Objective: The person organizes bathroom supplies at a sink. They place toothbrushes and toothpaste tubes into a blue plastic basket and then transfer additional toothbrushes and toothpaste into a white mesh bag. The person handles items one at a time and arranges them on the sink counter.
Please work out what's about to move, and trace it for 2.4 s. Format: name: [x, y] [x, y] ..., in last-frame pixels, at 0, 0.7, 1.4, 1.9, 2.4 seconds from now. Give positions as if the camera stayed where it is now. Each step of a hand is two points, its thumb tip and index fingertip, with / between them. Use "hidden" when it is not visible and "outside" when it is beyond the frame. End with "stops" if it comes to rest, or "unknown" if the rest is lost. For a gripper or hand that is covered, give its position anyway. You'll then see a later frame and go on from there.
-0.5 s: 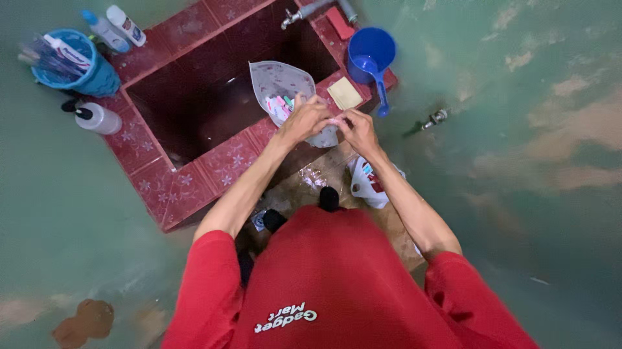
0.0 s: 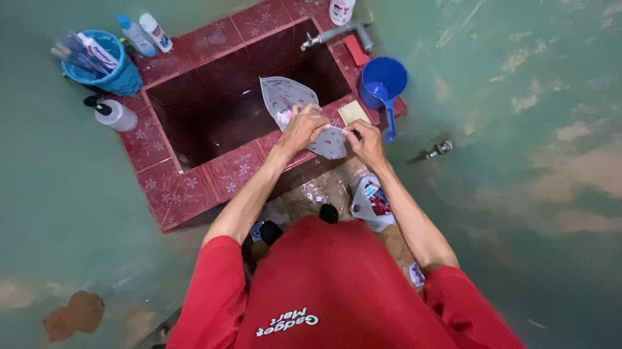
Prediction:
white patterned mesh bag: [303, 114] [311, 129] [307, 139] [286, 130] [274, 127]
left hand: [328, 130]/[328, 124] [310, 121]/[307, 119] [301, 130]/[305, 125] [264, 118]/[262, 116] [231, 123]/[228, 111]
right hand: [345, 132]/[348, 131] [356, 129]/[359, 125] [312, 128]/[313, 126] [300, 121]/[299, 119] [291, 118]/[292, 116]

